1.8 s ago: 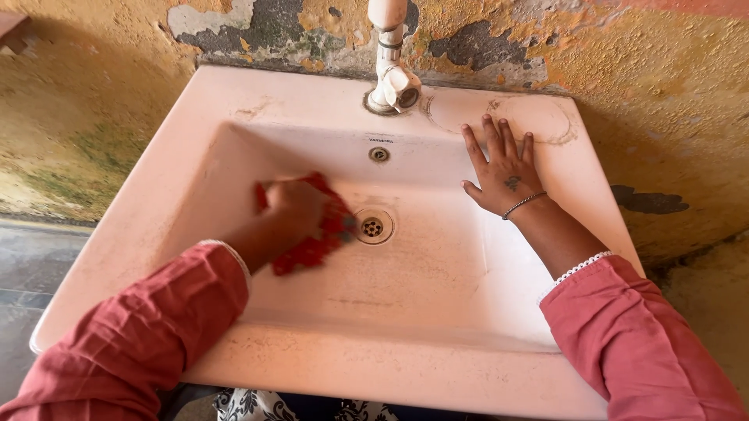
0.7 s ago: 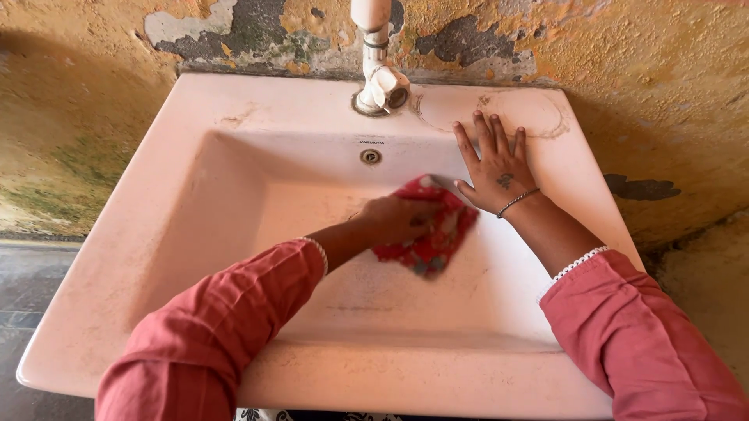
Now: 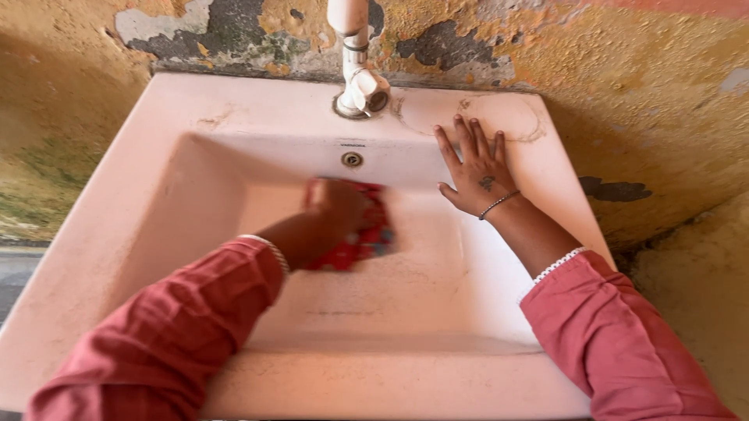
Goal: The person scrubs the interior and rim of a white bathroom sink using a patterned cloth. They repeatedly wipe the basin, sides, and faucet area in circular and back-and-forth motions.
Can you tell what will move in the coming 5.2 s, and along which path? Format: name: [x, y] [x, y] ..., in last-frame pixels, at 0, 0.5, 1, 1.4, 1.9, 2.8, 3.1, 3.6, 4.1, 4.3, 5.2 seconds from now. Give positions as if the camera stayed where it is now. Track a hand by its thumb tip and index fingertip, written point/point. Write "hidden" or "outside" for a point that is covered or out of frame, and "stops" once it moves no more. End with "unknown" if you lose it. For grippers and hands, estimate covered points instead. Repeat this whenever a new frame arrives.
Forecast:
red patterned cloth: [349, 225] [322, 224] [430, 236] [433, 232] [369, 305] [409, 306] [262, 292] [323, 207] [421, 217] [420, 211] [413, 262]
left hand: [380, 238]/[379, 210] [375, 252]/[375, 224] [441, 244]/[448, 218] [446, 245]/[457, 210] [351, 322]/[392, 315] [402, 332]/[424, 327] [262, 316]/[290, 302] [371, 216]/[358, 196] [435, 238]/[436, 216] [437, 217]/[439, 195] [358, 194]/[368, 183]
right hand: [441, 185]/[438, 127] [436, 185]/[434, 127] [435, 180]/[440, 129] [437, 178]/[439, 128] [437, 178]/[436, 129] [432, 181]/[434, 129] [430, 181]/[430, 128] [426, 175]/[431, 124] [428, 173]/[432, 125] [427, 173]/[433, 124] [444, 171]/[430, 123]

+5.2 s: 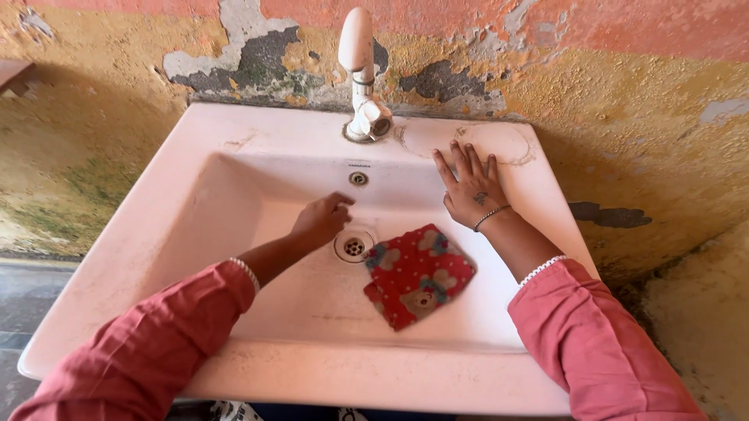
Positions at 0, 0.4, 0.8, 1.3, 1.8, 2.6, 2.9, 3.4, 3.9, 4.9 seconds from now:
red patterned cloth: [419, 276] [425, 262] [423, 258] [267, 226] [426, 254] [299, 310] [296, 308] [425, 271] [330, 236] [372, 236]
left hand: [370, 212]/[379, 203] [442, 318]/[460, 284] [473, 279]/[463, 245] [314, 232]/[310, 212] [447, 285]/[459, 256] [310, 325]/[326, 316] [312, 333]/[333, 332] [443, 262]/[449, 240] [354, 227]/[355, 211] [394, 241]/[394, 238]
right hand: [449, 194]/[436, 150] [441, 198]/[439, 152] [440, 196]/[438, 152] [450, 193]/[438, 153] [445, 173]/[439, 156] [448, 175]/[439, 160] [442, 175]/[438, 157] [444, 179]/[439, 157] [436, 185]/[436, 156] [434, 187]/[436, 154]

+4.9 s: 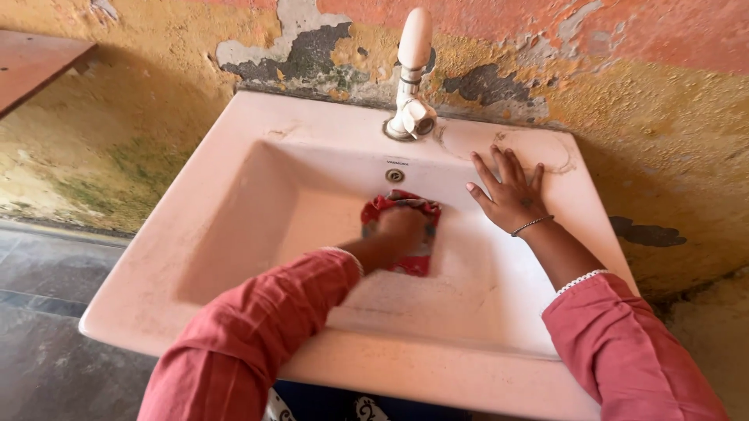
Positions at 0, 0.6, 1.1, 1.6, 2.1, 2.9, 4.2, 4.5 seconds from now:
red patterned cloth: [401, 232] [387, 237] [398, 245] [412, 223] [396, 223] [451, 287] [416, 297] [281, 281]
left hand: [423, 239]/[423, 236] [412, 239]/[411, 228] [423, 251]/[425, 238] [410, 276]/[424, 264] [424, 233]/[406, 225] [489, 303]/[490, 276] [435, 331]/[449, 310] [325, 262]/[331, 255]
right hand: [470, 188]/[474, 155] [469, 192]/[476, 154] [470, 195]/[477, 155] [470, 193]/[477, 154] [473, 188]/[485, 149] [481, 180]/[503, 146] stops

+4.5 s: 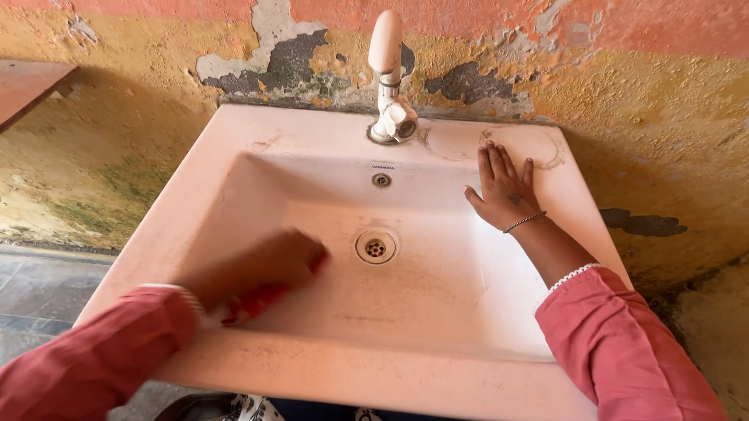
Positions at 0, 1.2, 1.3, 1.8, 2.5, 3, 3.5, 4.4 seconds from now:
red patterned cloth: [267, 292] [226, 133] [240, 134] [216, 134] [286, 134] [165, 245] [182, 217] [207, 138]
left hand: [311, 270]/[317, 263] [258, 121]/[237, 105] [287, 137]/[251, 109] [253, 123]/[232, 113] [330, 135]/[317, 114] [166, 279]/[183, 246] [185, 242]/[195, 220] [242, 153]/[238, 128]
right hand: [467, 189]/[484, 147] [480, 194]/[486, 150] [480, 195]/[488, 150] [479, 195]/[487, 149] [461, 201]/[486, 148] [455, 199]/[480, 147] stops

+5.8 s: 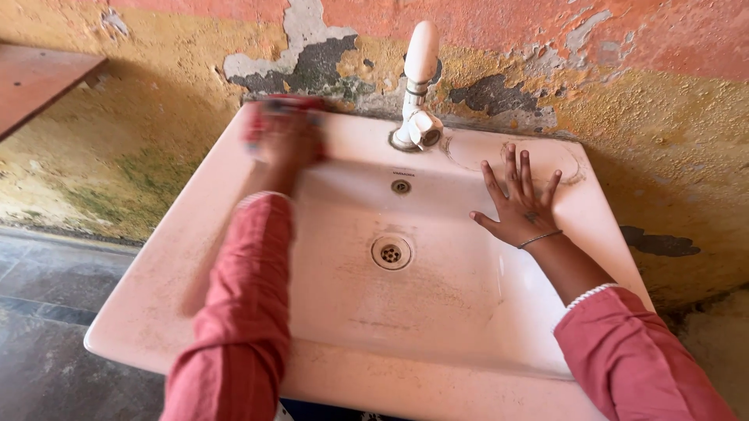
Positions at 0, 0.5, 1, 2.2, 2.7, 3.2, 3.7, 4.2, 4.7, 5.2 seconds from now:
red patterned cloth: [284, 129] [191, 233] [224, 173] [351, 139] [321, 135] [543, 180] [436, 159] [567, 168] [493, 157] [500, 152]
left hand: [318, 130]/[312, 112] [193, 257]/[207, 235] [234, 190]/[245, 175] [271, 176]/[260, 147] [273, 180]/[262, 149] [276, 182]/[263, 145] [272, 182]/[260, 145] [273, 188]/[261, 145] [269, 191]/[261, 148] [266, 192]/[256, 145]
right hand: [473, 218]/[486, 165] [471, 220]/[480, 162] [470, 223]/[485, 161] [349, 153]/[345, 133] [309, 163]/[306, 133] [535, 187]/[535, 174] [421, 155]/[424, 144] [542, 162]/[555, 139] [473, 158]/[476, 147] [475, 155]/[483, 138]

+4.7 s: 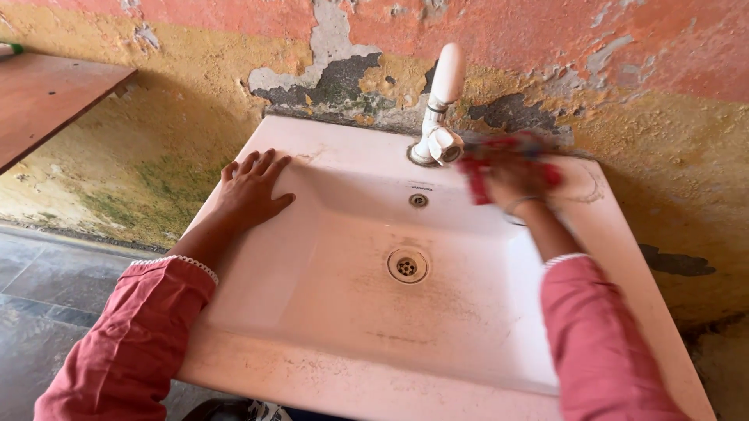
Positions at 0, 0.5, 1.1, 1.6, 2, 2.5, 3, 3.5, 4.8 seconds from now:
red patterned cloth: [509, 168] [518, 164] [584, 201] [647, 382] [585, 200] [470, 167] [529, 168] [587, 184] [583, 175]
right hand: [490, 170]/[492, 159] [493, 166]/[501, 150] [580, 217]/[576, 191] outside/[640, 362] [557, 199]/[565, 175] [441, 165]/[443, 149] [492, 170]/[496, 151] [559, 183]/[561, 160] [539, 173]/[553, 163]

